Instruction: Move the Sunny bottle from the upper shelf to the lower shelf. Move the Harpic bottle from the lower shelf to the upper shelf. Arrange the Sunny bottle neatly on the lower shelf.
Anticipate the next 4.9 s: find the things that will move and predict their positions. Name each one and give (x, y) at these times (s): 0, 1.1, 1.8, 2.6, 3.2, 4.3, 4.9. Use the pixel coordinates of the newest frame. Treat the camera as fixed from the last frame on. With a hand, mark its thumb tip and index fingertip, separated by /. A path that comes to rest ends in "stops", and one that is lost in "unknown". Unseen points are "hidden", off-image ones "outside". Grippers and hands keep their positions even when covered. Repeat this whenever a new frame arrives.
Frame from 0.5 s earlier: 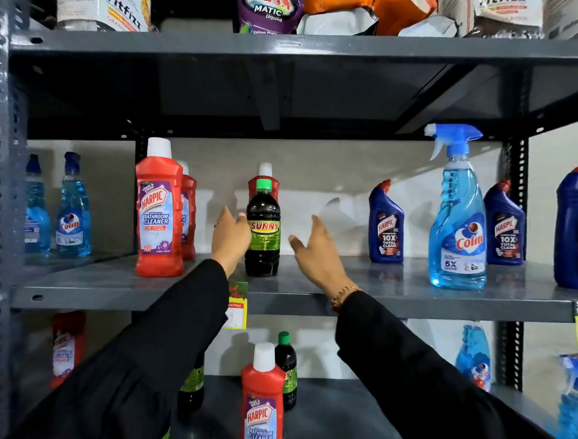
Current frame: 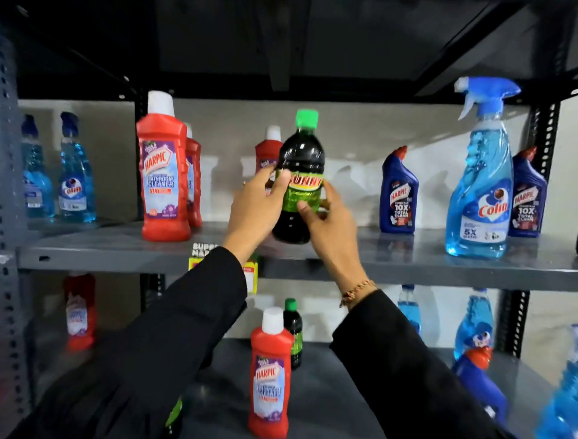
dark Sunny bottle with green cap: (299, 181) (340, 390) (337, 392) (337, 392) (337, 392) (295, 390) hidden
red Harpic bathroom cleaner bottle: (270, 376) (270, 376) (276, 384) (278, 155) (270, 182) stops
left hand: (286, 169)/(284, 166) (326, 390)/(320, 376) (256, 392)/(253, 372) (265, 181)/(255, 149) (245, 176)/(233, 160) (290, 376)/(282, 355) (423, 233)/(425, 222)
right hand: (299, 202)/(307, 180) (350, 422)/(348, 399) (274, 422)/(285, 400) (280, 181)/(287, 170) (281, 196)/(295, 181) (297, 421)/(301, 386) (495, 240)/(504, 227)

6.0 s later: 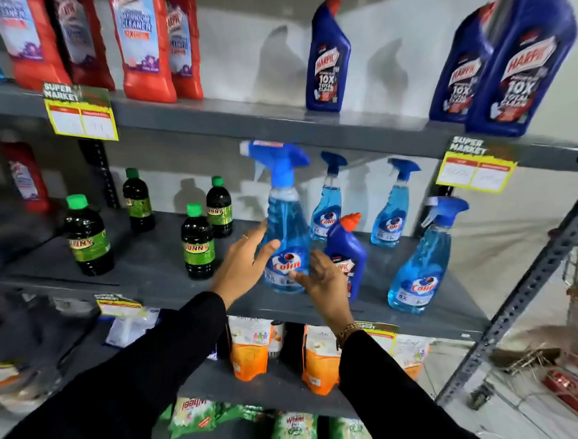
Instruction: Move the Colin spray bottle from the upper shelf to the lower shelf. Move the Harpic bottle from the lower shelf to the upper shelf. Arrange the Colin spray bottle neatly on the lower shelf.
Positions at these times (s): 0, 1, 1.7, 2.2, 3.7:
light blue Colin spray bottle: (286, 226) (276, 234) (276, 234) (276, 234) (335, 242)
dark blue Harpic bottle with red cap: (346, 257) (342, 260) (363, 183) (373, 22) (358, 61)
left hand: (277, 239)/(270, 217) (318, 258)/(319, 252) (354, 180)/(348, 159) outside (338, 240)/(329, 231)
right hand: (289, 276)/(299, 253) (325, 284)/(358, 265) (356, 231)/(385, 191) (369, 61)/(385, 41) (339, 265)/(341, 250)

